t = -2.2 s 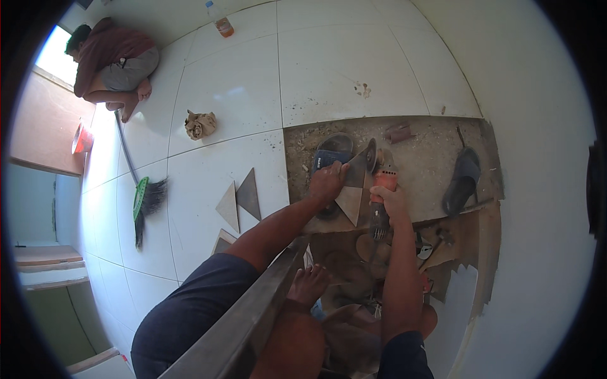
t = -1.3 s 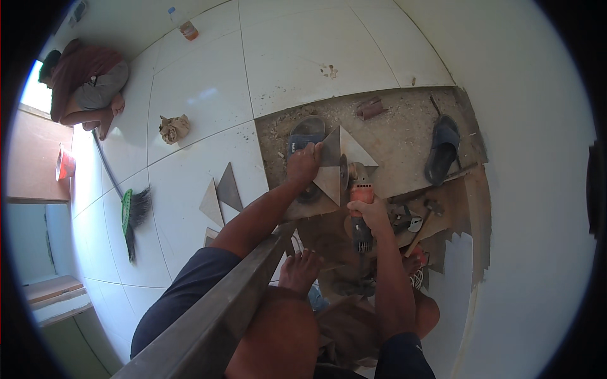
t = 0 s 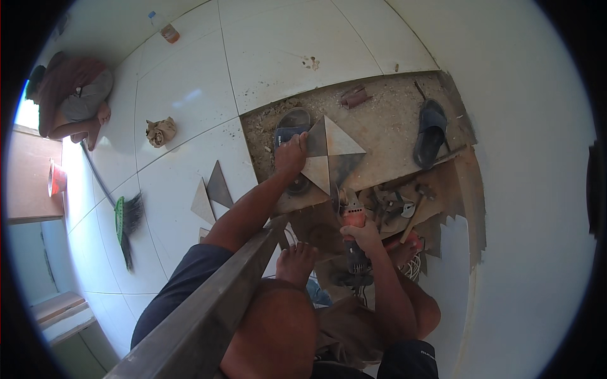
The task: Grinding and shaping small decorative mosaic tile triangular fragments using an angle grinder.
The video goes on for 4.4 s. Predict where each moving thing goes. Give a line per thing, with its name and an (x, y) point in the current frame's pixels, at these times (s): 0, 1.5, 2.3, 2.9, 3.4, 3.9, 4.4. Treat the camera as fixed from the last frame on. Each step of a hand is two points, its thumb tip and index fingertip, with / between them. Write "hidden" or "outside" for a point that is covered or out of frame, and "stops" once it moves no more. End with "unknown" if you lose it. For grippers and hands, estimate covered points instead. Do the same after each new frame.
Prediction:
orange angle grinder: (354, 226) (353, 206) (349, 172) (349, 175) (348, 164) (353, 215) (377, 232)
left hand: (304, 135)/(299, 142) (304, 134)/(299, 141) (304, 136)/(299, 143) (306, 137)/(299, 143) (306, 138)/(299, 144) (302, 135)/(296, 142) (288, 129)/(285, 143)
right hand: (343, 230)/(347, 224) (343, 211)/(346, 204) (338, 175)/(341, 171) (339, 177)/(342, 172) (337, 166)/(340, 161) (344, 220)/(349, 214) (365, 240)/(370, 232)

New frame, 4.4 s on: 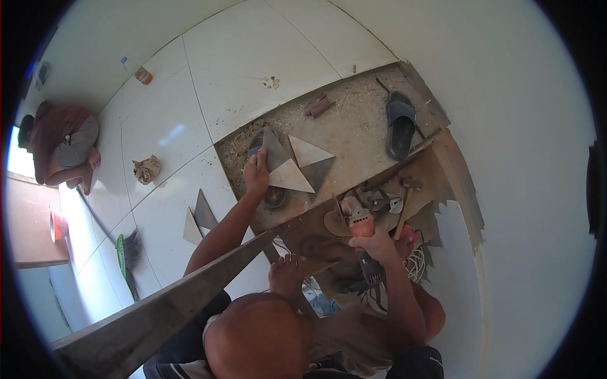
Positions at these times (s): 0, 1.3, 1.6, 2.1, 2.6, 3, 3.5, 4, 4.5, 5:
orange angle grinder: (363, 233) (408, 205) (407, 200) (364, 212) (359, 219) (356, 218) (355, 219) (354, 219) (359, 215) (361, 209)
grey and beige triangular tile: (281, 167) (262, 166) stops
grey and beige triangular tile: (310, 163) (313, 166) (323, 142) (313, 118) (312, 120) (308, 117) (302, 113) (302, 115) (317, 127) (321, 135)
left hand: (262, 149)/(262, 163) (306, 174)/(308, 152) (315, 144)/(308, 137) (306, 127)/(305, 124) (294, 119)/(299, 124) (292, 116)/(298, 122) (287, 113)/(294, 122) (288, 116)/(294, 122) (300, 126)/(305, 129) (307, 133)/(310, 138)
right hand: (352, 243)/(356, 234) (410, 199)/(403, 202) (407, 196)/(400, 197) (352, 218)/(356, 210) (344, 226)/(350, 215) (341, 226)/(347, 215) (341, 227)/(347, 217) (340, 227)/(347, 219) (347, 218)/(351, 212) (349, 214)/(352, 210)

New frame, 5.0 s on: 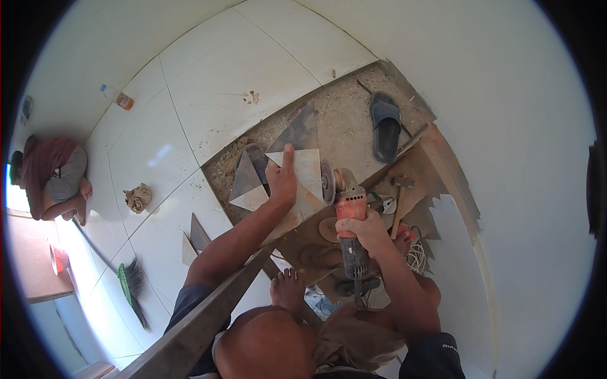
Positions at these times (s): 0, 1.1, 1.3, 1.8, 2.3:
orange angle grinder: (351, 217) (354, 206) (355, 204) (357, 200) (359, 196)
grey and beige triangular tile: (303, 150) (313, 159) (315, 164) (318, 168) (320, 175)
left hand: (288, 146)/(292, 150) (300, 156)/(304, 157) (304, 159)/(307, 161) (307, 163)/(309, 164) (310, 169)/(310, 170)
right hand: (340, 224)/(342, 218) (343, 211)/(344, 209) (345, 208)/(347, 204) (346, 203)/(348, 200) (349, 198)/(350, 195)

